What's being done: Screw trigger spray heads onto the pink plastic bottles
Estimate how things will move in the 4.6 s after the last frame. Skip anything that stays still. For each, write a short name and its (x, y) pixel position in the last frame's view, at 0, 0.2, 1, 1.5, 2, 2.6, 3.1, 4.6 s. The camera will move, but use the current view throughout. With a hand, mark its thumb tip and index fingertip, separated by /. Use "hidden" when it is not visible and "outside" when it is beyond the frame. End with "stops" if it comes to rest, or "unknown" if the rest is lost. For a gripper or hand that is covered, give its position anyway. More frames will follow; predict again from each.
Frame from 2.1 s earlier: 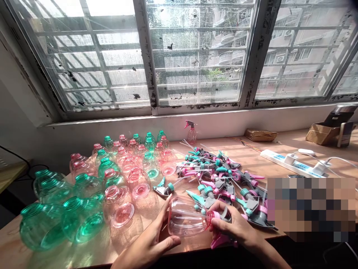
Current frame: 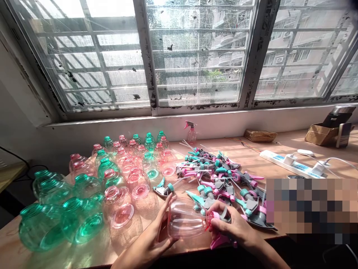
left hand: (176, 236)/(171, 196) (177, 238)/(169, 195) (178, 243)/(171, 197) stops

